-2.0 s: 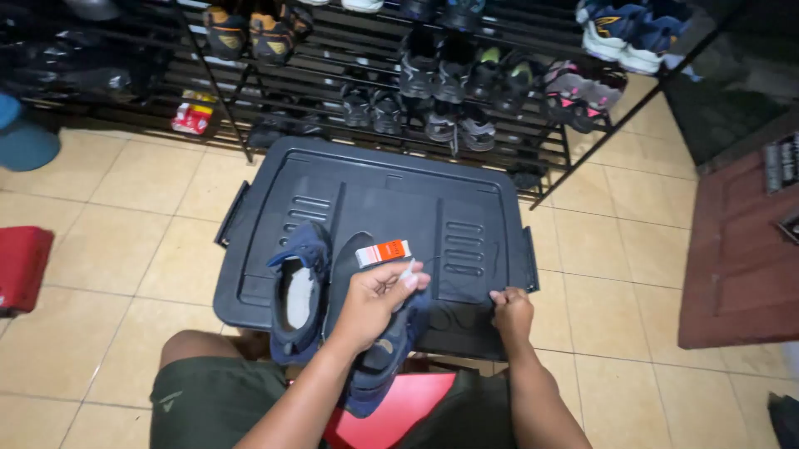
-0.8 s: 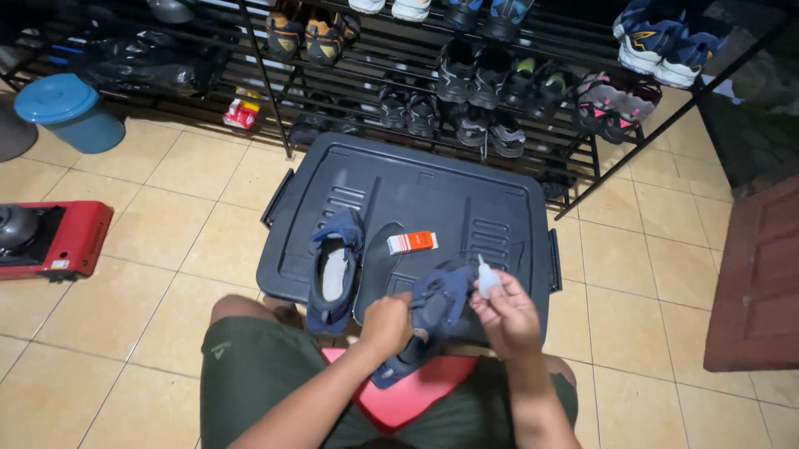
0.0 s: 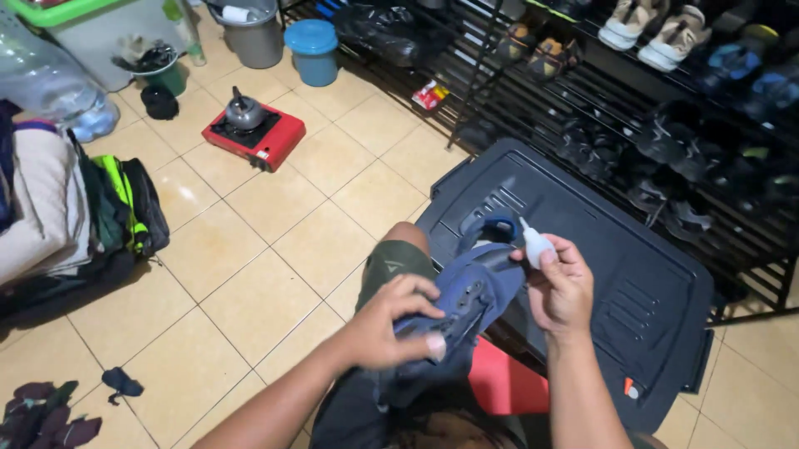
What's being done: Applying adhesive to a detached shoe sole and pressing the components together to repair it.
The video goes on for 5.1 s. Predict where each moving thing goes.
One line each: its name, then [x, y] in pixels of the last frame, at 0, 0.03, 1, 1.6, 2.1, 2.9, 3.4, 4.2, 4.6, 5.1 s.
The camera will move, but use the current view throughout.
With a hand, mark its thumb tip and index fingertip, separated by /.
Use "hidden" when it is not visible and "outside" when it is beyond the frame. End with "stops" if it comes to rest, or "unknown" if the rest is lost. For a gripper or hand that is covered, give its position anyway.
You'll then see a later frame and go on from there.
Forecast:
blue sneaker with loose sole: [447, 318] [443, 320] [457, 338] [456, 343] [455, 343] [453, 335] [449, 335] stops
small white glue bottle: [537, 246] [537, 246] [540, 287] [536, 289] [529, 283] [523, 279] stops
left hand: [438, 344]/[441, 319] [439, 326]/[440, 304] [478, 285]/[479, 283] [478, 287]/[481, 286] [476, 284]/[479, 282] [471, 281]/[474, 281] [469, 282]/[474, 282] [469, 282]/[474, 280] [463, 283]/[472, 279] [463, 285]/[472, 277]
right hand: [544, 253]/[541, 238] [544, 253]/[541, 237] [540, 297]/[549, 276] [539, 293]/[540, 277] [531, 280]/[532, 266] [528, 271]/[528, 263] [529, 271]/[528, 265] [524, 270]/[525, 263] stops

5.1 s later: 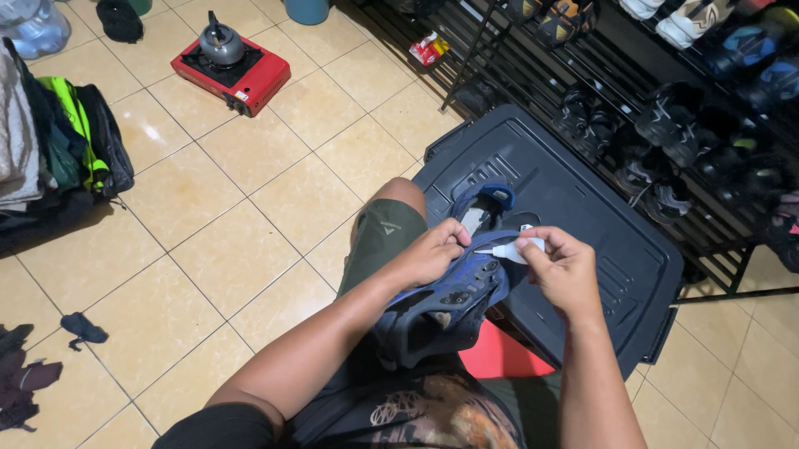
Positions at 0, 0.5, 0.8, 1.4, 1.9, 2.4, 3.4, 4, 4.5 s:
small white glue bottle: [517, 251] [558, 255] [562, 251] stops
left hand: [460, 251]/[469, 244] [462, 253]/[479, 251] [466, 256]/[479, 242] [472, 265]/[487, 259] [473, 271]/[480, 265] [466, 259]/[490, 249] [472, 276]/[484, 273] [480, 274]/[495, 251] [481, 265]/[493, 258]
right hand: [520, 243]/[521, 234] [572, 247]/[563, 240] [574, 249]/[567, 242] [574, 248]/[565, 241] [575, 247]/[566, 239] [575, 248]/[566, 239] [577, 254]/[568, 245] stops

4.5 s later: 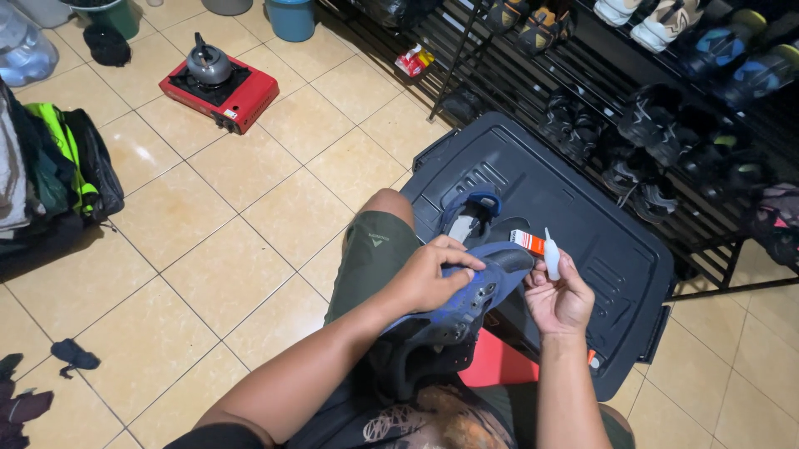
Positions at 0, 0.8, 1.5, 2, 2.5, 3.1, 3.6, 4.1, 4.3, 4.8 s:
small white glue bottle: [551, 256] [572, 254] [567, 298] [548, 298] [550, 297] [559, 301] stops
left hand: [470, 274]/[481, 266] [465, 271]/[461, 239] [465, 274]/[456, 242] [463, 273]/[455, 240] [463, 272]/[455, 240] [463, 272]/[459, 242] [464, 270]/[466, 251] [462, 266]/[462, 252] [469, 273]/[479, 257] [469, 272]/[486, 259]
right hand: [563, 258]/[555, 250] [567, 270]/[565, 255] [538, 305]/[553, 296] [524, 306]/[536, 302] [526, 309]/[539, 302] [584, 327]/[599, 325] [462, 330]/[456, 311] [468, 322]/[474, 324] [469, 334]/[469, 312] [459, 321]/[472, 273]

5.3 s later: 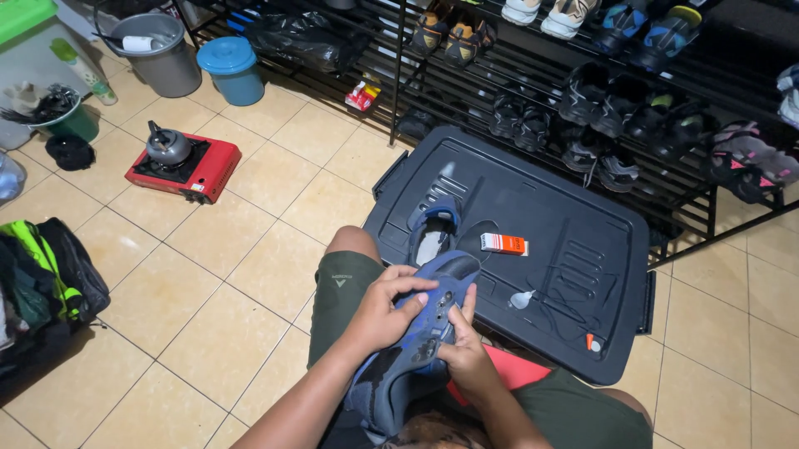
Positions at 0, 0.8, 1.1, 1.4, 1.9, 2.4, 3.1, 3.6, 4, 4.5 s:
left hand: [423, 297]/[436, 283] [438, 311]/[438, 274] [437, 313]/[441, 275] [439, 327]/[443, 294] [438, 328]/[433, 287] [434, 321]/[424, 290] [426, 286]/[425, 281] [423, 286]/[420, 282] [418, 280]/[419, 280] [418, 277]/[420, 282]
right hand: [426, 344]/[432, 291] [428, 345]/[436, 291] [428, 346]/[432, 293] [430, 345]/[436, 290] [431, 350]/[431, 298] [456, 329]/[440, 299] [441, 311]/[440, 293] stops

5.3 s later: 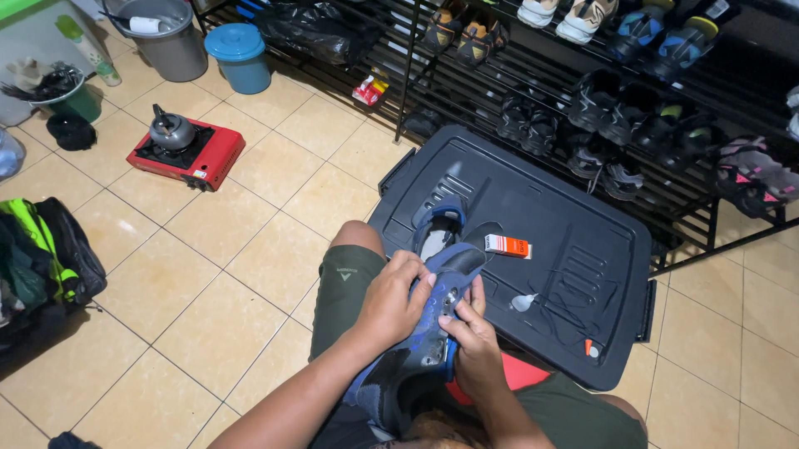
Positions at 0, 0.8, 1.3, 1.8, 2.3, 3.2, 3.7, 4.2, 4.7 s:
blue sneaker with loose sole: [415, 337] [408, 332] [409, 330] [402, 325] [399, 325] [398, 325] [405, 326] stops
left hand: [431, 275]/[426, 280] [414, 275]/[411, 273] [412, 278]/[410, 276] [408, 285]/[406, 283] [395, 275]/[400, 280] [392, 274]/[400, 279] [388, 312]/[416, 283] [407, 308]/[397, 269] [435, 304]/[410, 267]
right hand: [444, 316]/[439, 289] [432, 317]/[431, 288] [433, 318]/[449, 272] [424, 313]/[443, 262] [422, 315]/[446, 263] [417, 319]/[411, 306] [427, 320]/[455, 270] [432, 316]/[441, 269] [438, 318]/[425, 297]

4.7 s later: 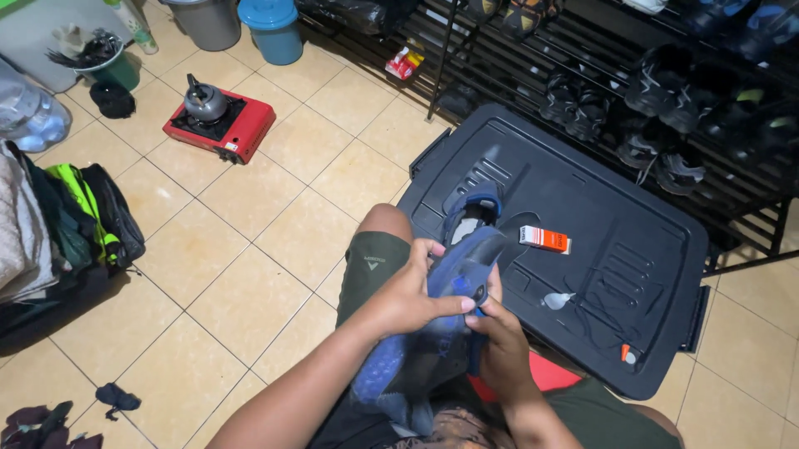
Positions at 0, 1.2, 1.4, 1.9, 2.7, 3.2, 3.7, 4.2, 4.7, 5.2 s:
small white glue bottle: [556, 301] [556, 301] [556, 301] [556, 301] [555, 301] [571, 263] [491, 263] [482, 263] stops
left hand: [469, 303]/[443, 259] [444, 275]/[440, 248] [445, 278]/[443, 249] [445, 277]/[439, 246] [446, 275]/[443, 246] [448, 276]/[445, 246] [441, 269]/[440, 244] stops
right hand: [470, 315]/[456, 292] [451, 320]/[445, 297] [459, 320]/[452, 318] [505, 317]/[502, 309] [542, 301]/[562, 297] [566, 271]/[576, 255] [501, 269]/[491, 252] [494, 265]/[484, 253] [492, 259]/[481, 246] [491, 260]/[480, 247]

